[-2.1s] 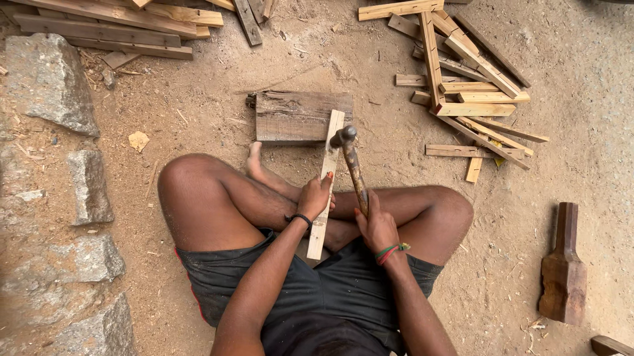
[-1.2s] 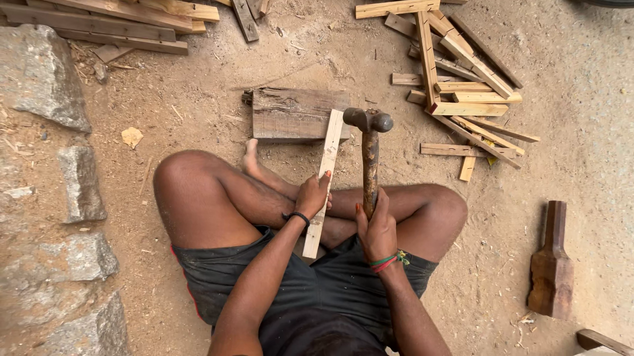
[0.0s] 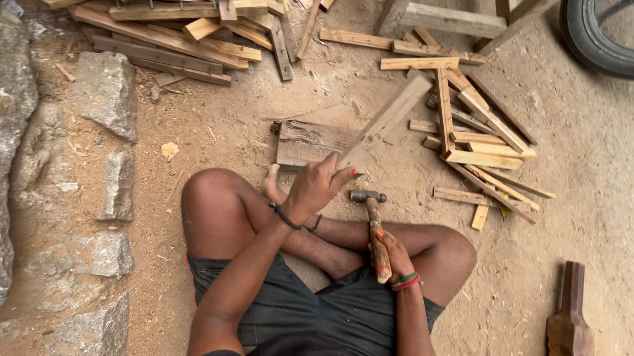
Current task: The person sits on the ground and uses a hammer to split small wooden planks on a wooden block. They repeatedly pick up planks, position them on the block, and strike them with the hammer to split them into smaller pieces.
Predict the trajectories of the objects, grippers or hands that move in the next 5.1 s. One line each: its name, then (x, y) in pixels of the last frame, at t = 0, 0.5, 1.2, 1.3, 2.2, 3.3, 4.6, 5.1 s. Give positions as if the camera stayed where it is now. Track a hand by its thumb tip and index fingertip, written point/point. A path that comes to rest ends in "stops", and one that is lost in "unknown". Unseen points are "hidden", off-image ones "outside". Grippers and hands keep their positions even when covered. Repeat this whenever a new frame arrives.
ball-peen hammer: (375, 229) (374, 234) (380, 223) (378, 222) (375, 225) (370, 219) (385, 214) (408, 212)
grooved wooden plank with nails: (445, 111) (445, 111) (445, 111) (445, 111) (450, 102) (346, 139) (341, 133) (341, 141)
right hand: (381, 234)/(373, 235) (381, 239)/(376, 239) (380, 232)/(375, 228) (375, 234)/(373, 227) (369, 250)/(370, 237) (366, 224)/(368, 224) (381, 218)/(381, 218) (396, 227)/(398, 226)

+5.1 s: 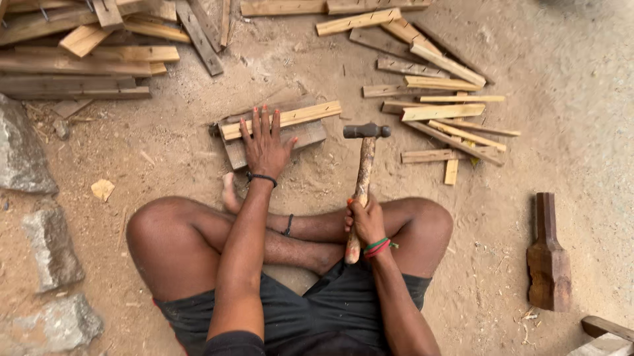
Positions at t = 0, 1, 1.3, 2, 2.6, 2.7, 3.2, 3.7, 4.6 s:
ball-peen hammer: (364, 180) (368, 119) (420, 98) (393, 100) (359, 114) (356, 119) (371, 94) (365, 104) (380, 132)
left hand: (296, 137)/(277, 107) (301, 148)/(277, 106) (300, 147)/(277, 104) (300, 146)/(276, 104) (301, 148)/(276, 108) (300, 150)/(277, 109) (299, 147)/(276, 106) (296, 148)/(273, 107) (293, 150)/(272, 107)
right hand: (355, 197)/(357, 196) (361, 152)/(372, 142) (384, 141)/(397, 136) (377, 141)/(386, 135) (367, 142)/(376, 134) (362, 148)/(371, 139) (366, 137)/(377, 130) (362, 141)/(373, 134) (365, 144)/(368, 146)

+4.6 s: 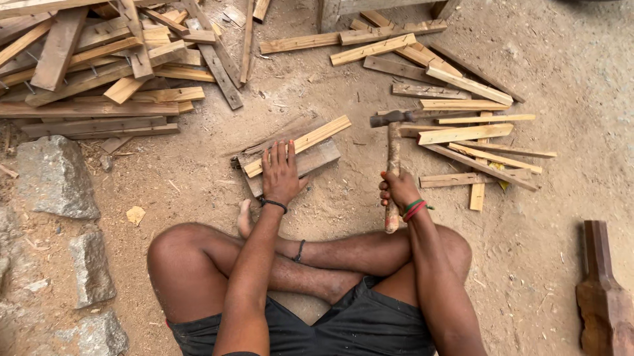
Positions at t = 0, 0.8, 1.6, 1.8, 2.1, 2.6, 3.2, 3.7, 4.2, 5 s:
ball-peen hammer: (393, 163) (359, 183) (469, 116) (373, 138) (371, 143) (367, 152) (371, 152) (367, 148) (362, 157) (332, 192)
grooved wooden plank with nails: (298, 145) (311, 142) (312, 131) (312, 131) (312, 132) (314, 133) (311, 137) (311, 134) (311, 131) (312, 177)
left hand: (308, 181)/(288, 141) (327, 171)/(303, 135) (332, 162)/(306, 125) (332, 161)/(305, 125) (332, 163)/(306, 125) (333, 163)/(307, 125) (331, 165)/(305, 128) (330, 164)/(305, 126) (330, 163)/(305, 126) (309, 175)/(320, 171)
right hand: (378, 176)/(382, 177) (357, 193)/(358, 199) (395, 172)/(412, 167) (364, 176)/(378, 170) (364, 181)/(378, 177) (371, 180)/(382, 172) (373, 184)/(385, 179) (367, 181)/(379, 176) (368, 191)/(379, 186) (349, 185)/(366, 163)

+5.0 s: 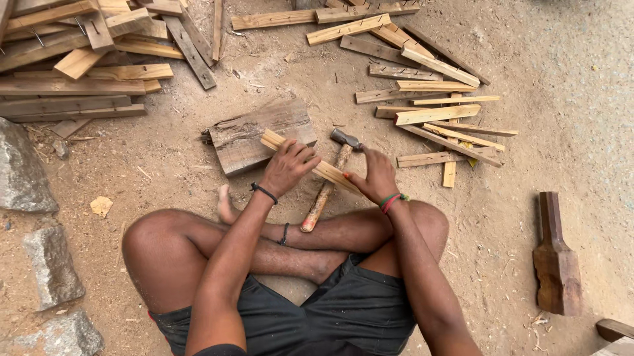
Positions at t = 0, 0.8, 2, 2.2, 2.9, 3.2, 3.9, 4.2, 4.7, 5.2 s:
ball-peen hammer: (330, 178) (340, 179) (397, 160) (453, 132) (415, 129) (365, 164) (401, 159) (383, 167) (415, 150) (391, 157)
grooved wooden plank with nails: (311, 163) (309, 176) (319, 165) (320, 168) (323, 166) (321, 170) (322, 155) (323, 149) (324, 151) (324, 155)
left hand: (306, 161)/(319, 156) (310, 189)/(304, 187) (317, 177)/(310, 176) (318, 178)/(313, 179) (320, 176)/(318, 187) (319, 179)/(318, 192) (321, 163)/(320, 176) (321, 162)/(320, 172) (322, 163)/(322, 175) (322, 163)/(321, 177)
right hand: (349, 171)/(366, 149) (321, 202)/(329, 197) (382, 185)/(388, 177) (410, 169)/(429, 159) (382, 172)/(396, 166) (362, 192)/(371, 188) (383, 191)/(392, 186) (372, 201)/(382, 190) (380, 195)/(396, 186) (368, 197)/(382, 188)

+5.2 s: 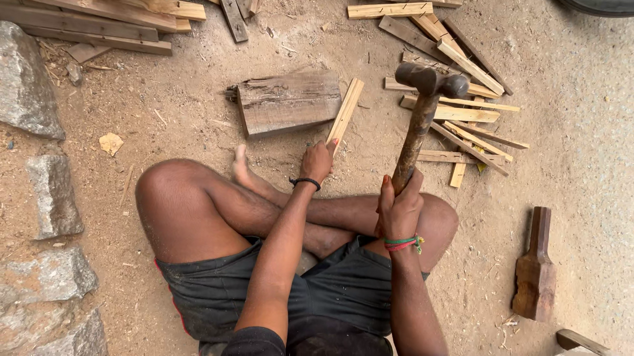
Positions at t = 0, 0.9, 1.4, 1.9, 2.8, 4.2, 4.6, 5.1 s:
ball-peen hammer: (413, 140) (358, 166) (359, 180) (361, 181) (369, 171) (352, 173) (356, 165) (357, 167)
grooved wooden plank with nails: (337, 132) (332, 136) (323, 80) outside hidden hidden outside outside
yellowish wooden plank: (463, 115) (463, 115) (463, 115) (463, 115) (463, 115) (453, 88) (338, 83) (318, 85)
left hand: (334, 139)/(330, 154) (329, 142)/(324, 154) (308, 113)/(289, 105) outside (208, 112)/(191, 89) (382, 89)/(391, 85) (278, 97)/(288, 88) (248, 101)/(258, 85)
right hand: (384, 179)/(399, 171) (353, 189)/(362, 186) (353, 191)/(359, 191) (352, 188)/(357, 192) (359, 181)/(363, 187) (346, 192)/(356, 183) (349, 182)/(355, 178) (350, 182)/(355, 179)

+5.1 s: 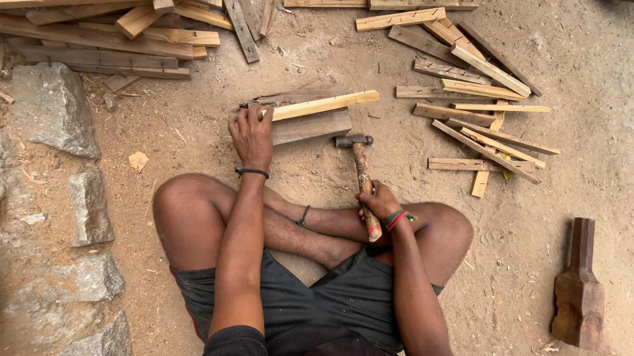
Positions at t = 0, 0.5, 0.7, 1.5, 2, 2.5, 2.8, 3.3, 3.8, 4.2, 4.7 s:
ball-peen hammer: (364, 180) (368, 177) (392, 172) (420, 174) (557, 123) (392, 127) (493, 85) (418, 114) (397, 140) stops
yellowish wooden plank: (319, 105) (313, 117) (322, 113) (321, 108) (319, 116) (324, 118) (320, 115) (321, 111) (321, 112) (319, 104) (318, 100)
left hand: (259, 123)/(268, 108) (313, 144)/(295, 114) (328, 138)/(317, 108) (335, 134)/(314, 100) (330, 146)/(312, 104) (328, 149)/(314, 107) (329, 147)/(313, 105) (328, 143)/(315, 102) (323, 144)/(311, 100) (322, 138)/(307, 93) (322, 135)/(303, 95)
right hand: (357, 195)/(363, 192) (362, 194)/(367, 183) (381, 191)/(391, 180) (403, 203)/(407, 203) (500, 138)/(530, 129) (385, 163)/(397, 156) (434, 142)/(451, 139) (397, 156)/(410, 155) (401, 155)/(413, 152) (316, 192)/(313, 176) (293, 191)/(285, 169)

